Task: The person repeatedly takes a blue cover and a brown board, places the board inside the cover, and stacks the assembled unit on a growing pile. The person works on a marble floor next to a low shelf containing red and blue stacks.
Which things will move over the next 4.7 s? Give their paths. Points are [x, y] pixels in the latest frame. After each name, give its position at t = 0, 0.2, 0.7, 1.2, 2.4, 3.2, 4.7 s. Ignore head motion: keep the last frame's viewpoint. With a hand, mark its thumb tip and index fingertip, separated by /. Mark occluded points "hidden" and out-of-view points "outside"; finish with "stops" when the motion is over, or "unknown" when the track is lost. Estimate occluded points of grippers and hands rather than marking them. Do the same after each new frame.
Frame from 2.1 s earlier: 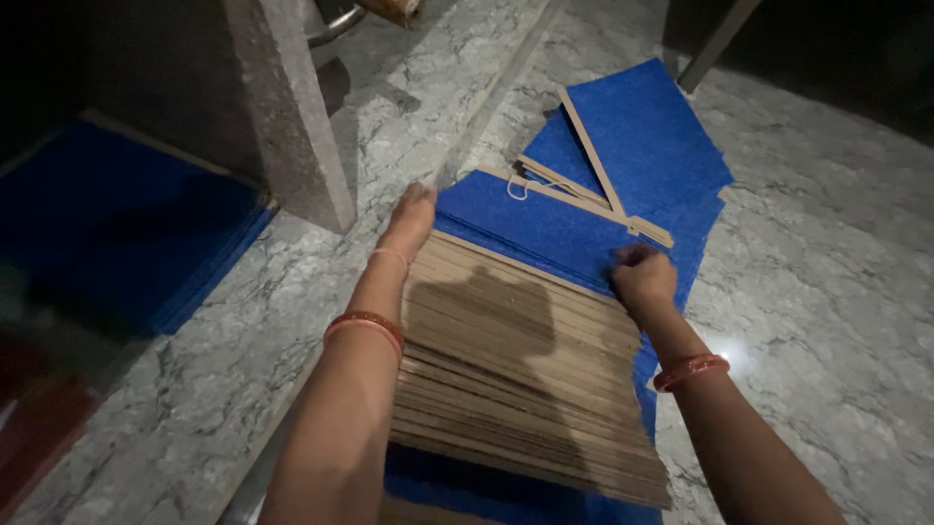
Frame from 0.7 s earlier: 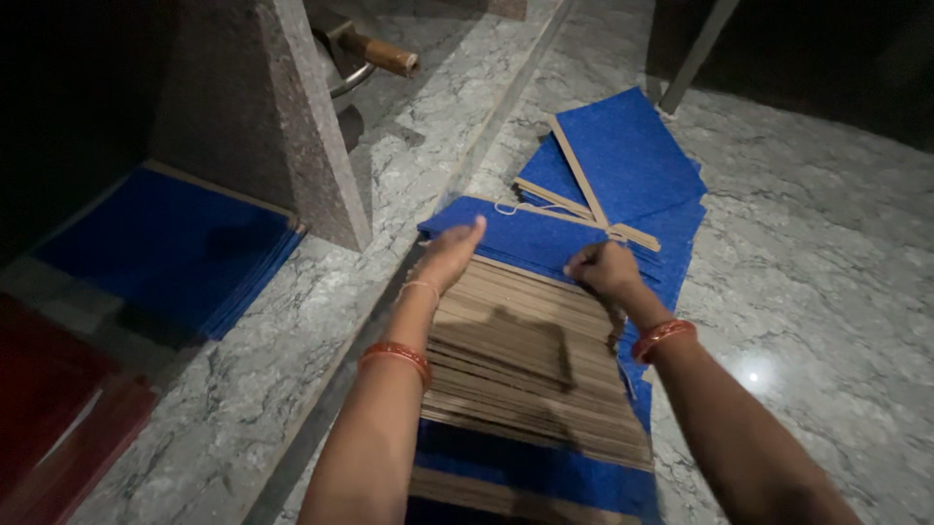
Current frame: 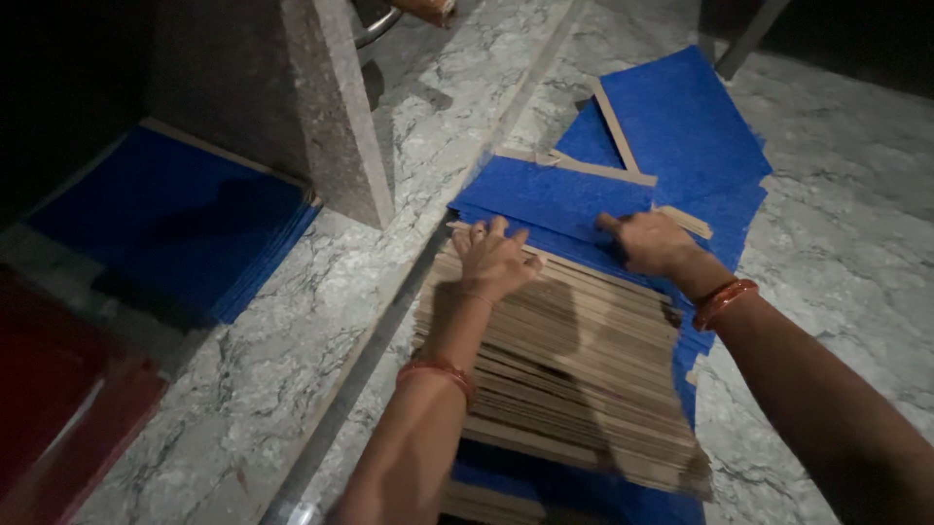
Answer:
blue cover with brown edge strip: [558, 198] [557, 191] [564, 195] [564, 196] [444, 225] [226, 221] [187, 223]
left hand: [539, 263]/[524, 237] [541, 264]/[524, 237] [541, 269]/[520, 237] [538, 273]/[521, 238] [278, 209]/[301, 200] outside/[84, 245] [204, 204]/[208, 220]
right hand: [631, 258]/[601, 221] [626, 252]/[599, 219] [626, 236]/[641, 237] [628, 231]/[651, 240] [584, 271]/[612, 271] [344, 234]/[349, 239] [290, 274]/[299, 247]

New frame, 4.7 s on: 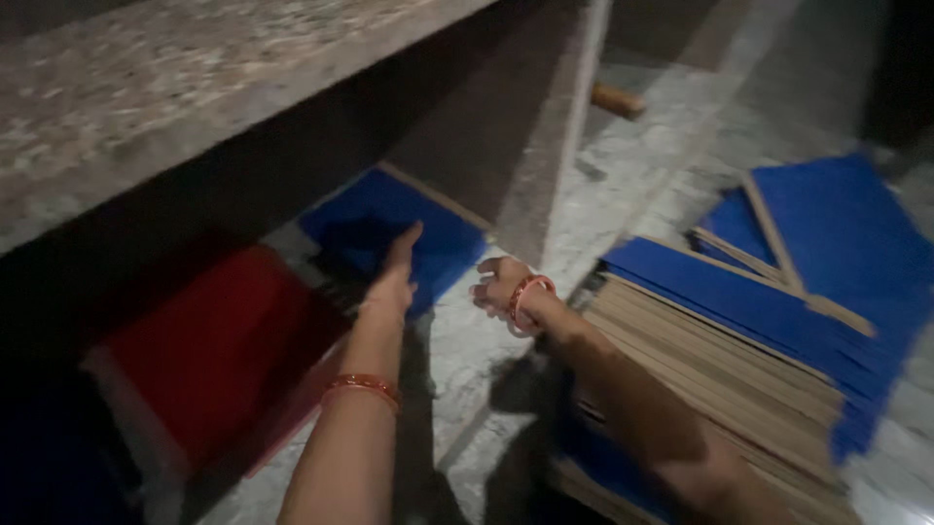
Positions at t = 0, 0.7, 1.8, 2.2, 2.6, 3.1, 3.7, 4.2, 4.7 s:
blue cover with brown edge strip: [715, 289] [715, 289] [706, 280] [737, 271] [726, 288] [683, 318] [631, 273] [498, 228] [414, 245]
left hand: [420, 226]/[406, 241] [640, 255]/[611, 262] [619, 225]/[617, 254] [684, 195]/[659, 237] [736, 217]/[680, 243] [640, 275]/[604, 274] [542, 243]/[540, 218] [392, 206]/[387, 195] [321, 226]/[324, 219]
right hand: [471, 291]/[476, 272] [767, 317]/[777, 324] [776, 331]/[789, 322] [786, 328]/[796, 332] [779, 352]/[794, 353] [754, 369]/[753, 349] [758, 248]/[760, 237] [614, 217]/[597, 246] [512, 282]/[505, 272]

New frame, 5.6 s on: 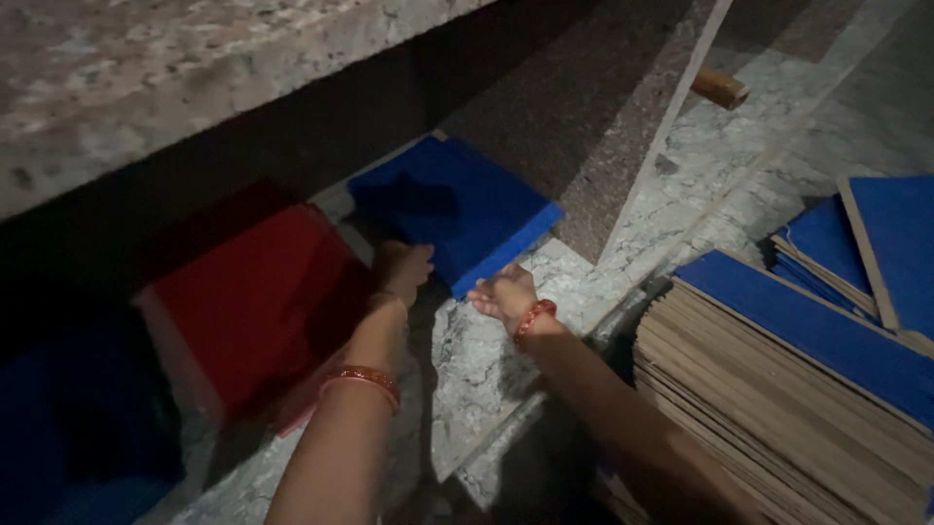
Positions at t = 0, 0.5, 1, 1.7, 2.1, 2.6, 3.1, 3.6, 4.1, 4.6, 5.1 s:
blue cover with brown edge strip: [810, 324] [810, 324] [810, 324] [810, 324] [810, 324] [810, 324] [780, 304] [772, 301] [774, 302] [784, 305] [801, 299]
left hand: [430, 246]/[427, 254] [445, 253]/[428, 249] [444, 255]/[433, 251] [433, 276]/[411, 253] [513, 238]/[486, 221] [695, 289]/[668, 271] [685, 275]/[673, 269] [680, 264]/[677, 243] [695, 262]/[678, 253] [752, 305]/[745, 291] [792, 247]/[764, 252]
right hand: [488, 277]/[483, 271] [473, 278]/[475, 279] [471, 269]/[472, 277] [462, 282]/[461, 285] [516, 271]/[516, 276] [711, 299]/[713, 304] [860, 354]/[892, 353] [856, 350]/[898, 349] [854, 361]/[885, 344] [861, 381]/[847, 350] [926, 372]/outside

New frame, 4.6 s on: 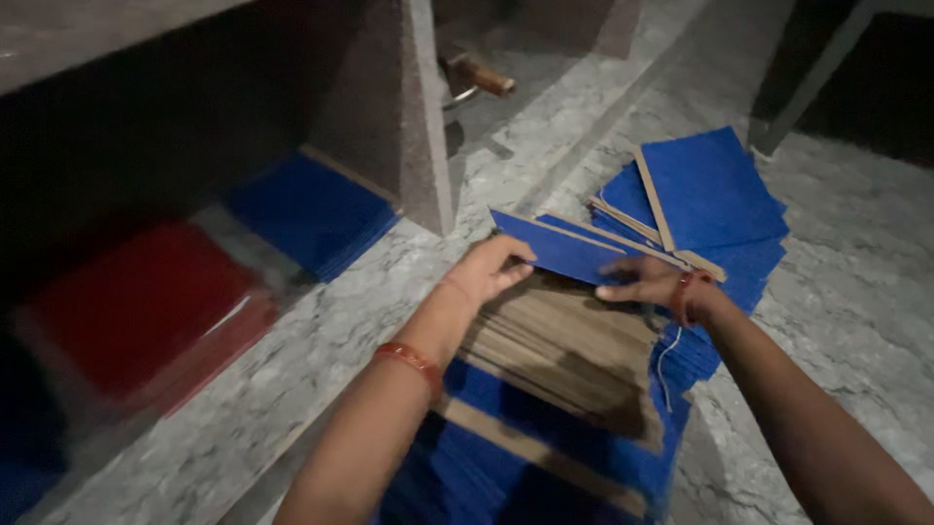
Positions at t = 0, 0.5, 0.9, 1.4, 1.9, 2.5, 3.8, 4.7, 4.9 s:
blue cover with brown edge strip: [562, 252] [521, 240] [448, 204] [323, 238] [298, 294] [295, 255] [296, 215] [287, 218] [287, 218]
left hand: [526, 253]/[522, 244] [483, 194]/[488, 204] [332, 141]/[335, 154] [286, 250]/[291, 238] [174, 283]/[200, 277] [113, 224]/[147, 227] [338, 267]/[353, 267] [393, 283]/[384, 264] [439, 310]/[436, 308]
right hand: [601, 296]/[603, 277] [569, 265]/[577, 250] [549, 276]/[544, 234] [366, 295]/[345, 273] [381, 269]/[412, 240] [416, 269]/[412, 267] [360, 246]/[358, 251] [417, 275]/[422, 265] [487, 319]/[485, 311]

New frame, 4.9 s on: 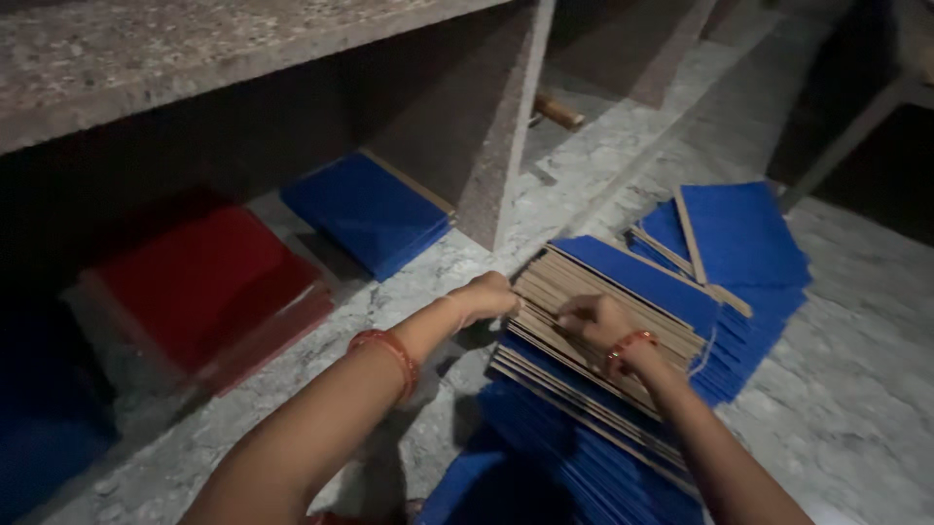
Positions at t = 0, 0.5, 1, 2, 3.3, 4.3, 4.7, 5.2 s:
blue cover with brown edge strip: [569, 379] [569, 379] [605, 421] [491, 303] [370, 258] [427, 349] [431, 259] [379, 288]
left hand: [514, 311]/[506, 310] [513, 351]/[501, 336] [495, 418]/[488, 404] [409, 215]/[422, 240] [279, 238]/[282, 241] [342, 232]/[337, 249] [319, 237]/[313, 272] [270, 256]/[256, 236]
right hand: [560, 322]/[557, 316] [578, 382]/[580, 370] [553, 418]/[552, 410] [503, 281]/[510, 273] [419, 280]/[429, 262] [473, 235]/[469, 237] [543, 244]/[528, 236] [508, 282]/[502, 289]

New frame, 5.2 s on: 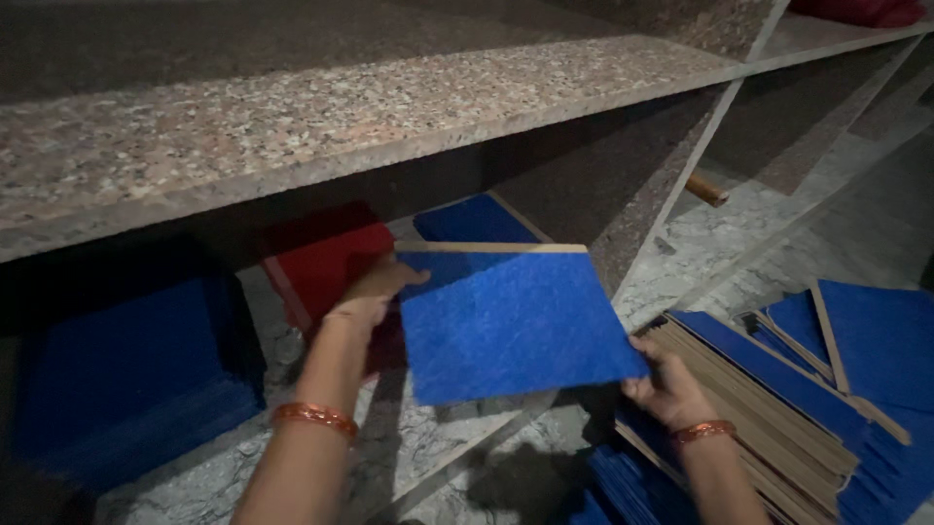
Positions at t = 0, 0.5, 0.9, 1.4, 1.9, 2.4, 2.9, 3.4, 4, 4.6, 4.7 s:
blue cover with brown edge strip: [514, 321] [491, 341] [504, 256] [503, 251] [496, 241] [500, 248] stops
blue cover with brown edge strip: hidden hidden hidden hidden hidden hidden [762, 515] [762, 515] [772, 521] [756, 510] [744, 487]
left hand: [429, 272]/[417, 252] [416, 263]/[406, 259] [424, 281]/[400, 262] [414, 296]/[394, 279] [433, 294]/[414, 279] [474, 300]/[459, 292] [621, 384]/[606, 361] [614, 489]/[633, 438] [616, 488]/[629, 442] [616, 485]/[620, 434] [632, 469]/[621, 418]
right hand: [638, 343]/[630, 349] [607, 331]/[611, 341] [560, 306]/[561, 309] [560, 282]/[560, 283] [544, 275]/[545, 283] [580, 288]/[574, 285] [675, 395]/[671, 393] [669, 472]/[676, 458] [682, 471]/[678, 453] [719, 465]/[709, 440] [708, 422]/[715, 411]

